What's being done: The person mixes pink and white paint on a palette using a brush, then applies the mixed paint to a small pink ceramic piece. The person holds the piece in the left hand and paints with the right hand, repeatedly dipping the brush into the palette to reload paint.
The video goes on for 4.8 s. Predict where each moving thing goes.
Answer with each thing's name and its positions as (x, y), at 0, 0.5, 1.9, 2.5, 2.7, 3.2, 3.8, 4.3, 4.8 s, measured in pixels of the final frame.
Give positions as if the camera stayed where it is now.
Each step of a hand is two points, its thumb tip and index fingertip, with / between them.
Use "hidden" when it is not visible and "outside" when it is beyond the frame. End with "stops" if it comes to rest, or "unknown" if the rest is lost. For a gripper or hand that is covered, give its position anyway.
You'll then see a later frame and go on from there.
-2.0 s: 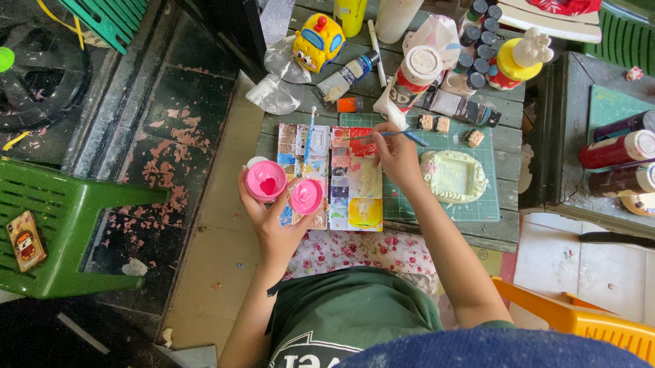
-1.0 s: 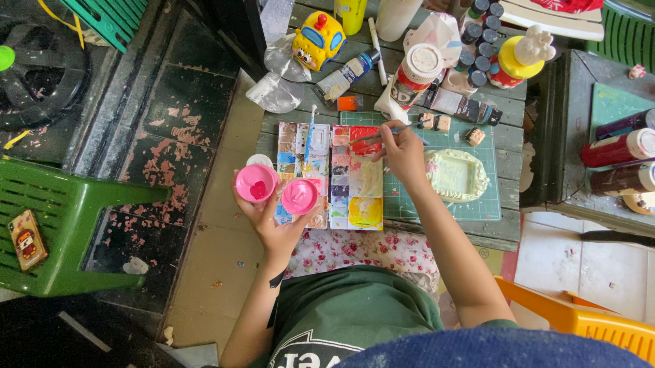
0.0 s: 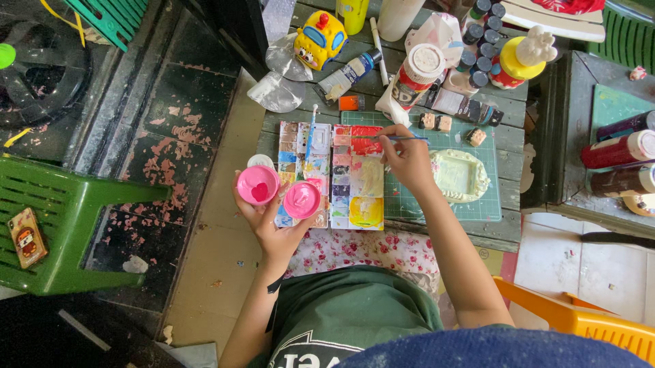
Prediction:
thin blue paintbrush: (395, 138) (400, 140) (407, 141) (404, 140) (406, 140) (418, 142) (407, 143) (405, 136) (389, 137)
left hand: (315, 208)/(286, 185) (316, 208)/(287, 186) (322, 208)/(294, 187) (319, 209)/(292, 189) (319, 210)/(292, 190) (318, 210)/(291, 190) (315, 210)/(297, 195) stops
right hand: (380, 139)/(380, 138) (388, 142)/(384, 138) (402, 136)/(397, 142) (400, 133)/(397, 137) (401, 133)/(398, 135) (406, 137)/(401, 140) (401, 137)/(396, 140) (402, 128)/(399, 130) (376, 139)/(376, 140)

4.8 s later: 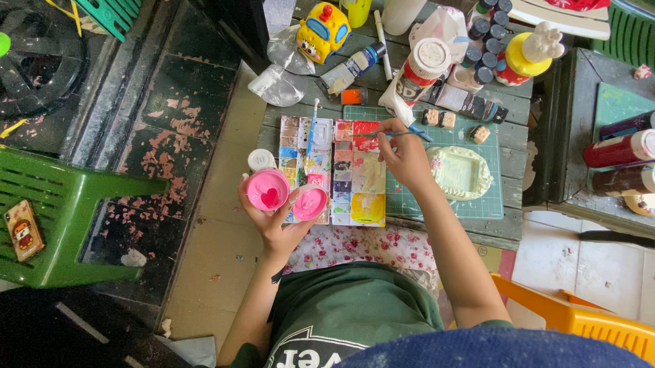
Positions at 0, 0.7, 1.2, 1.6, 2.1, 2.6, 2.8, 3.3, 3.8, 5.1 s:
right hand: (379, 135)/(378, 136) (374, 130)/(372, 133) (384, 126)/(383, 127) (380, 119)/(377, 123) (376, 114)/(374, 120) (374, 136)/(371, 133) (376, 139)/(373, 136) (369, 138)/(366, 136) (375, 133)/(372, 132) (375, 132)/(375, 139)

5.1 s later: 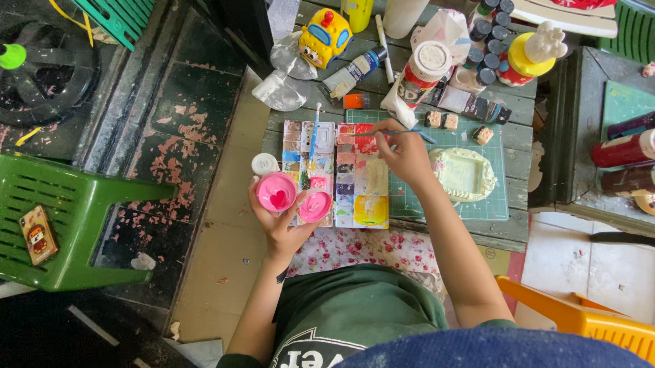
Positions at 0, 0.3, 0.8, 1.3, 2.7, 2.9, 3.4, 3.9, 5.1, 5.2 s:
pink paint jar: (276, 192) (277, 193) (276, 194) (275, 193) (347, 169) (350, 168) (367, 203) (364, 201) (302, 211) (283, 216)
round pink jar lid: (314, 206) (315, 207) (315, 207) (314, 207) (379, 210) (388, 207) (389, 201) (391, 202) (326, 205) (298, 204)
thin blue paintbrush: (387, 132) (396, 125) (404, 125) (401, 135) (420, 231) (423, 227) (428, 189) (433, 191) (374, 188) (397, 185)
left hand: (320, 211)/(304, 195) (321, 210)/(304, 194) (322, 211)/(304, 195) (322, 211)/(303, 195) (391, 230)/(373, 182) (389, 230)/(378, 183) (367, 238)/(372, 234) (382, 229)/(362, 170) (314, 229)/(293, 184) (304, 230)/(278, 181)
right hand: (378, 134)/(378, 141) (385, 122)/(383, 125) (394, 117)/(392, 120) (390, 135)/(388, 133) (410, 214)/(401, 215) (416, 216)/(413, 214) (388, 227)/(421, 212) (388, 226)/(421, 214) (338, 233)/(368, 211) (368, 228)/(380, 209)

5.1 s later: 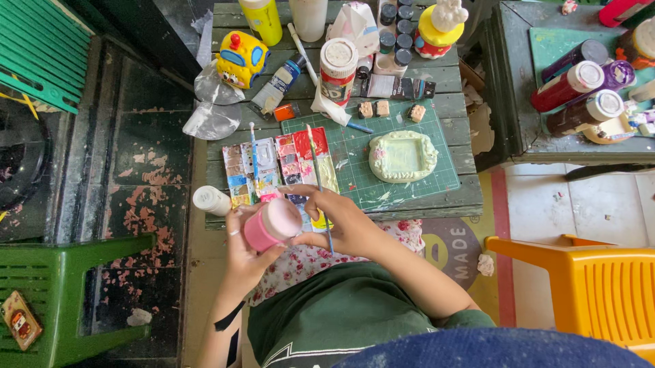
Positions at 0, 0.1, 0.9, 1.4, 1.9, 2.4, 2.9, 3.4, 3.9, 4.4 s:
pink paint jar: (264, 230) (245, 240) (208, 159) (216, 168) (209, 166) (206, 160) stops
round pink jar lid: (283, 219) (258, 225) (196, 154) (206, 166) (199, 165) (198, 157) stops
thin blue paintbrush: (320, 191) (339, 183) (460, 186) (405, 189) (400, 197) (383, 169) (372, 164) (378, 156) (366, 168) (371, 168)
left hand: (280, 244)/(251, 206) (269, 248)/(233, 207) (223, 166)/(189, 149) (234, 179)/(200, 152) (220, 176)/(186, 151) (235, 184)/(207, 165) (243, 185)/(228, 173) (244, 183)/(228, 170) (243, 182)/(227, 169) (214, 224)/(188, 208)
right hand: (297, 244)/(321, 215) (320, 232)/(331, 209) (461, 179)/(459, 182) (400, 184)/(400, 183) (394, 191)/(390, 191) (372, 165)/(369, 164) (359, 162)/(356, 163) (367, 153)/(365, 156) (355, 166)/(353, 165) (360, 164)/(358, 165)

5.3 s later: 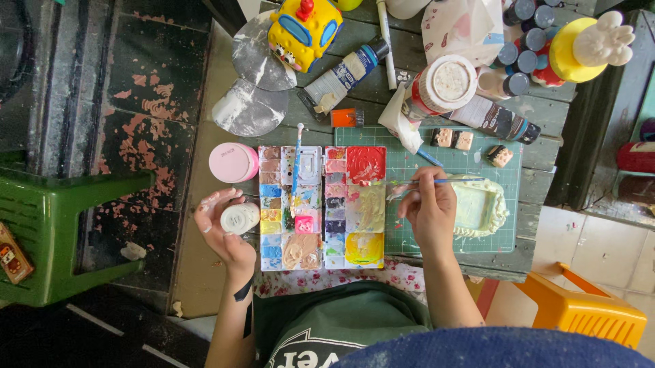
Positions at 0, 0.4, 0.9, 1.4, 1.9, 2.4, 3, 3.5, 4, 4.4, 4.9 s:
thin blue paintbrush: (432, 181) (404, 169) (397, 182) (394, 179) (386, 180) (390, 172) (388, 172) (394, 169) (388, 162) (393, 157) (368, 208)
left hand: (231, 226)/(216, 194) (248, 225)/(228, 192) (247, 223)/(230, 191) (248, 221)/(230, 192) (248, 221)/(229, 192) (248, 221)/(230, 191) (248, 220)/(230, 192) (252, 218)/(230, 191) stops
right hand: (428, 174)/(417, 178) (385, 164)/(381, 167) (379, 179)/(379, 173) (375, 176)/(372, 170) (373, 175)/(370, 170) (374, 173)/(369, 168) (371, 172)/(367, 167) (375, 167)/(376, 162) (371, 159)/(370, 166) (385, 153)/(381, 158) (362, 206)/(360, 201)

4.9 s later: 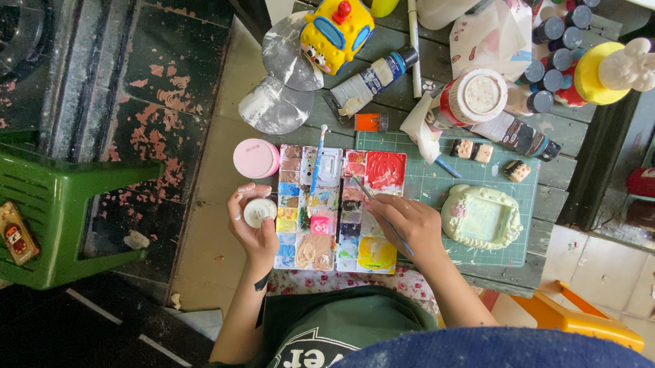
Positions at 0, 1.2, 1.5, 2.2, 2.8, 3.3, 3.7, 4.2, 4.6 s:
thin blue paintbrush: (382, 214) (398, 209) (388, 214) (406, 217) (412, 201) (413, 188) (416, 181) (404, 186) (405, 186)
left hand: (270, 214)/(245, 185) (271, 212)/(249, 185) (281, 208)/(249, 186) stops
right hand: (375, 211)/(375, 206) (391, 205)/(390, 203) (383, 216)/(382, 207) (399, 214)/(396, 209) (401, 194)/(402, 195) (399, 184)/(399, 187) (400, 178)/(396, 179) (398, 181)/(391, 182) (396, 182)/(390, 183)

